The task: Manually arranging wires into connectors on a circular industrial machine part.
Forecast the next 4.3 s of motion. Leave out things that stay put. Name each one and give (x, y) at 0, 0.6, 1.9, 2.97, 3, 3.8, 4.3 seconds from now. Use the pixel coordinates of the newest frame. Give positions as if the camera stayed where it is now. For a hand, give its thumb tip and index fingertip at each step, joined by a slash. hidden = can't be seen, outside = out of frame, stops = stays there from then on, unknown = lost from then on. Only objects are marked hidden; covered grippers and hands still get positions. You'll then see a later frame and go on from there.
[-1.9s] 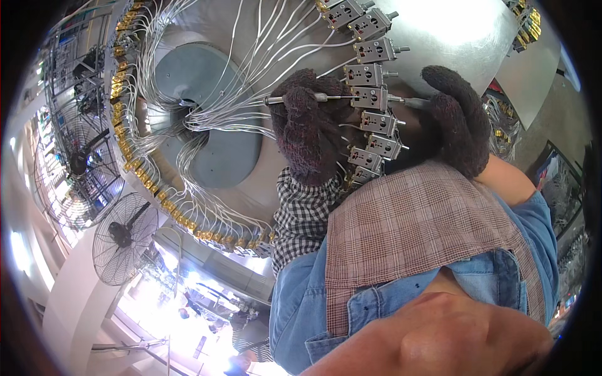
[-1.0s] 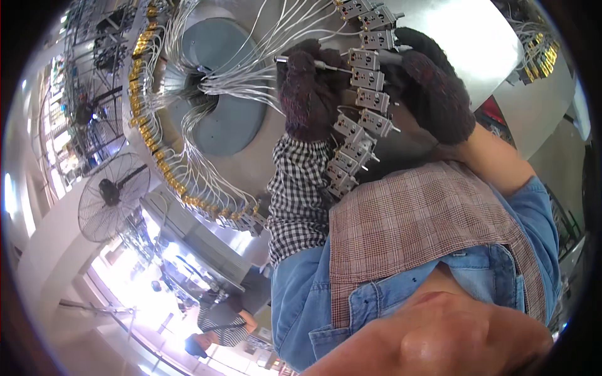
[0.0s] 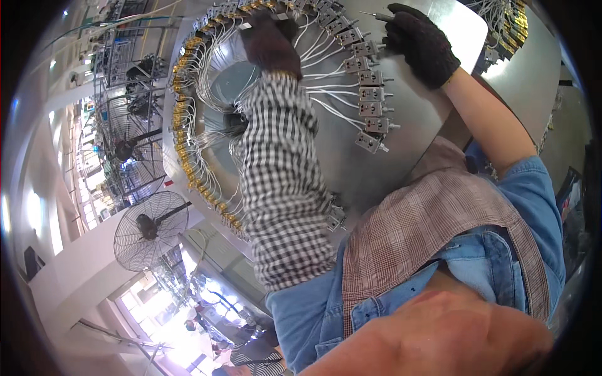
slim metal screwdriver with collar: (265, 21) (183, 75) (240, 95) (299, 40) stops
metal screwdriver with thick handle: (384, 17) (375, 24) outside (368, 8) (369, 11) (364, 8) (360, 1)
ring-shaped bundle of wired metal connectors: (268, 113) (274, 111) (267, 83) (267, 69) stops
left hand: (281, 12)/(273, 21) (207, 57)/(188, 55) (245, 88)/(243, 81) (292, 37)/(300, 29) stops
right hand: (399, 20)/(390, 12) (392, 21)/(380, 15) outside outside outside outside (367, 3)/outside

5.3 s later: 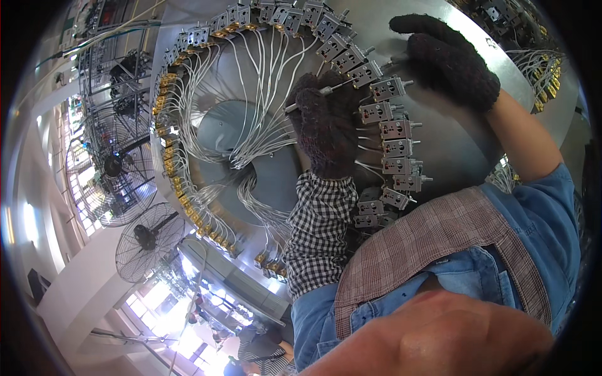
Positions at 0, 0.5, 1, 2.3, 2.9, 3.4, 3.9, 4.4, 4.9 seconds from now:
slim metal screwdriver with collar: (312, 98) (325, 106) (327, 106) stops
metal screwdriver with thick handle: (403, 58) (431, 77) (426, 79) stops
left hand: (302, 97)/(312, 77) (323, 111)/(330, 82) (322, 102)/(325, 84) (325, 96)/(334, 87) (321, 100)/(336, 91) unknown
right hand: (415, 43)/(395, 30) (442, 81)/(436, 53) (447, 70)/(427, 46) (439, 62)/(423, 47) (439, 67)/(421, 52) (443, 61)/(425, 44) (439, 72)/(424, 53) (442, 69)/(423, 47) (438, 56)/(420, 47)

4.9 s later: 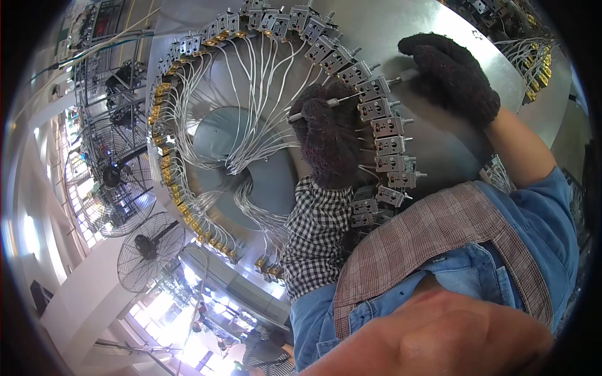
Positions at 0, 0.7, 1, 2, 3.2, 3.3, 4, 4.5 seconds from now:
slim metal screwdriver with collar: (318, 108) (314, 123) (314, 128) (315, 126) (315, 126) (314, 125) (313, 130) (314, 122)
metal screwdriver with thick handle: (410, 74) (422, 94) (408, 97) (410, 99) (403, 100) (403, 98) (404, 103) (408, 94)
left hand: (316, 106)/(325, 96) (308, 126)/(317, 97) (311, 135)/(316, 107) (308, 122)/(317, 105) (309, 124)/(315, 105) (308, 122)/(313, 105) (304, 129)/(318, 109) (306, 118)/(321, 103)
right hand: (422, 53)/(405, 46) (439, 86)/(425, 62) (426, 88)/(411, 64) (429, 95)/(414, 70) (419, 82)/(404, 77) (422, 79)/(406, 75) (424, 82)/(408, 68) (422, 74)/(408, 68)

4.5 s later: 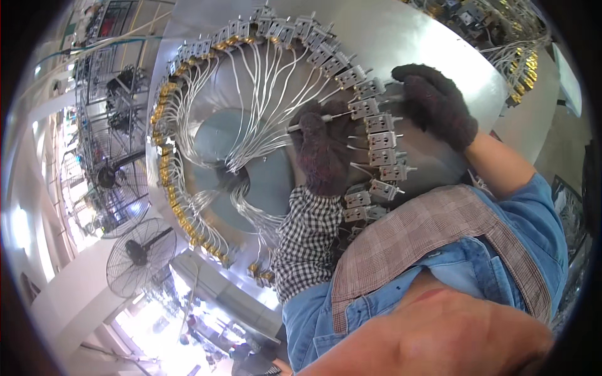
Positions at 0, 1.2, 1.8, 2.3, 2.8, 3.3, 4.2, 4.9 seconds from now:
slim metal screwdriver with collar: (313, 122) (316, 125) (314, 125) (315, 127) (329, 134) stops
metal screwdriver with thick handle: (397, 98) (394, 101) (396, 100) (410, 101) (411, 119) stops
left hand: (307, 117)/(320, 106) (308, 120)/(318, 108) (305, 120)/(318, 114) (303, 128)/(317, 112) (319, 129)/(339, 121) (316, 131)/(330, 120) (322, 127)/(339, 125) (325, 129)/(335, 125)
right hand: (409, 79)/(397, 76) (406, 107)/(396, 81) (408, 89)/(396, 73) (427, 94)/(416, 73) (429, 111)/(419, 88) (430, 106)/(416, 86) (425, 100)/(411, 92) (428, 107)/(416, 91)

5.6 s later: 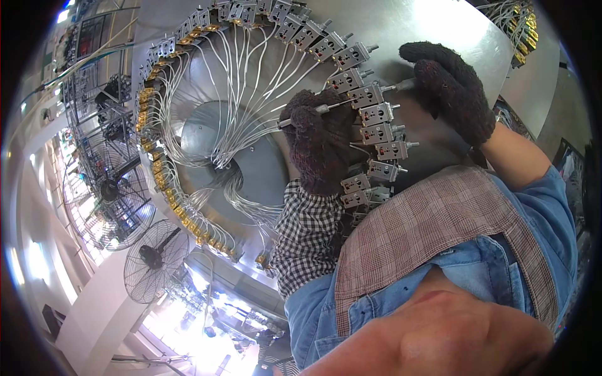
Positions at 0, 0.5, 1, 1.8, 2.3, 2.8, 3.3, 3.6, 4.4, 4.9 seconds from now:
slim metal screwdriver with collar: (308, 115) (308, 114) (310, 114) (307, 114) (310, 114) (311, 113) (310, 113) (311, 116) (316, 131) (326, 136)
metal screwdriver with thick handle: (406, 85) (406, 83) (406, 84) (406, 86) (407, 85) (407, 83) (408, 86) (416, 84) (409, 108) (407, 106)
left hand: (303, 119)/(315, 98) (301, 115)/(314, 97) (316, 110)/(328, 97) (299, 108)/(326, 97) (303, 111)/(330, 100) (331, 116)/(332, 101) (301, 113)/(320, 96) (297, 118)/(324, 99) (314, 127)/(319, 108) (334, 133)/(339, 119)
right hand: (423, 64)/(406, 54) (424, 74)/(408, 50) (422, 64)/(406, 56) (426, 71)/(409, 51) (426, 73)/(410, 51) (424, 71)/(409, 53) (427, 73)/(412, 48) (436, 78)/(421, 50) (426, 99)/(413, 75) (426, 98)/(411, 75)

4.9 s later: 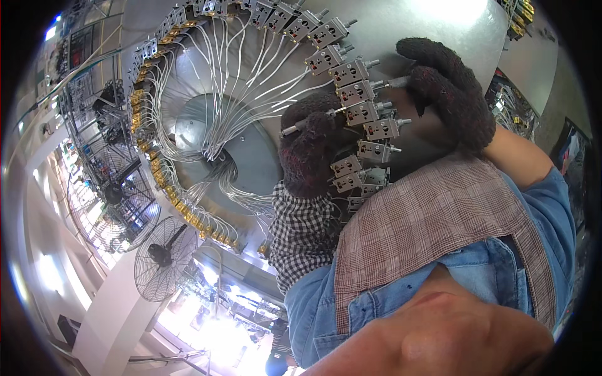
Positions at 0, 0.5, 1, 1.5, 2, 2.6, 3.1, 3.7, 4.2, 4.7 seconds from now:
slim metal screwdriver with collar: (312, 120) (299, 118) (298, 117) (293, 117) (292, 116) (293, 116) (295, 114) (294, 116) stops
left hand: (319, 117)/(327, 101) (294, 112)/(315, 95) (293, 108)/(306, 94) (294, 114)/(294, 93) (290, 109)/(292, 94) (287, 116)/(298, 95) (295, 110)/(298, 93) (291, 113)/(293, 92) (292, 113)/(300, 92) (287, 110)/(289, 95)
right hand: (419, 71)/(401, 47) (426, 70)/(408, 46) (426, 71)/(411, 47) (415, 75)/(398, 54) (415, 76)/(397, 50) (414, 77)/(396, 49) (415, 73)/(397, 49) (407, 93)/(394, 56) (414, 68)/(396, 45) (406, 60)/(387, 46)

